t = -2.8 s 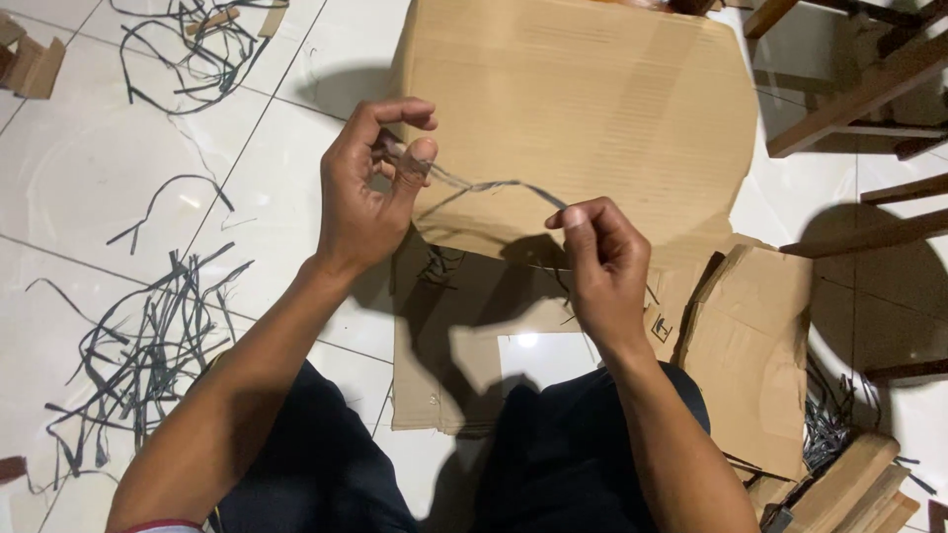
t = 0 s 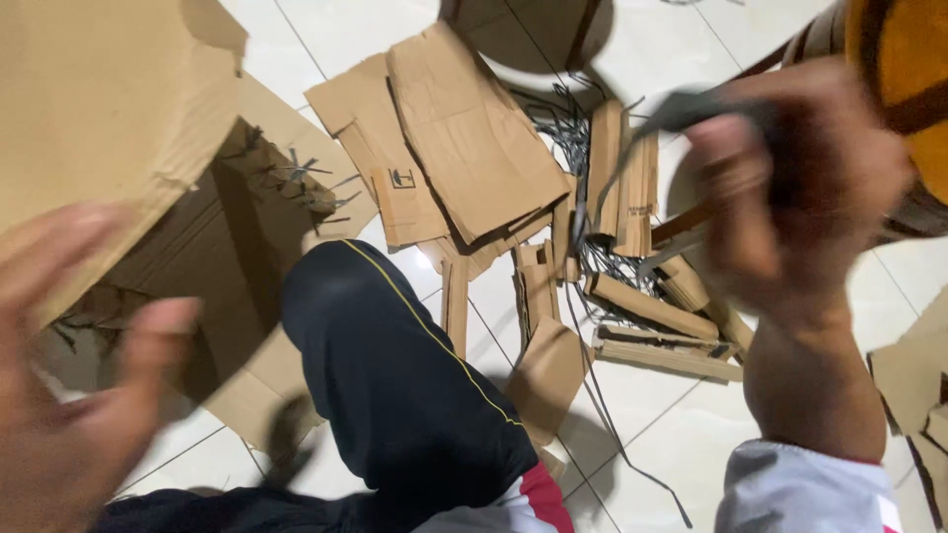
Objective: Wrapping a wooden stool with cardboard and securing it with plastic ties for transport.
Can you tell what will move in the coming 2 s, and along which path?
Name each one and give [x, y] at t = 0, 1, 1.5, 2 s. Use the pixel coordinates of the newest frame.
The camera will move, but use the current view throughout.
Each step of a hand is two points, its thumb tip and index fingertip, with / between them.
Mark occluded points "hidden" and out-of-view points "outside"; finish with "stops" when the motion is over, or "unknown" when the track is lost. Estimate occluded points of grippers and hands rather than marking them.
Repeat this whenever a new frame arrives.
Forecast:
dark gray plastic tie: [630, 148] [127, 248] [131, 236] [142, 225]
left hand: [175, 307]/[93, 216] [52, 319]/outside outside [18, 319]/outside
right hand: [704, 129]/[717, 107] [270, 132]/[223, 96] [244, 138]/[195, 76] [272, 130]/[224, 40]

